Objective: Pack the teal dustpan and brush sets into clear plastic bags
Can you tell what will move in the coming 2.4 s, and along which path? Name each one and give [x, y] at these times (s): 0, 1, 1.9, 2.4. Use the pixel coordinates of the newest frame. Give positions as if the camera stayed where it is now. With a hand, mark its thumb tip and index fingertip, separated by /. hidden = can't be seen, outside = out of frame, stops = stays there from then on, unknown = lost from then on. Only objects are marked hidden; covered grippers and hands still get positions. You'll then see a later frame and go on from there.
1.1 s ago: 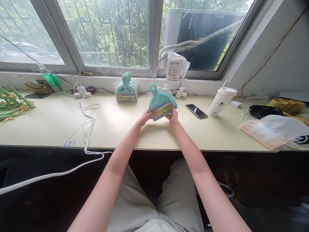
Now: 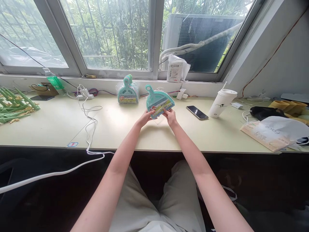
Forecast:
teal dustpan and brush set in clear bag: [159, 104] [153, 110] [159, 108] [153, 105]
left hand: [156, 111]/[157, 107] [150, 114]/[151, 111] [151, 108]/[155, 110] [144, 111]/[144, 111]

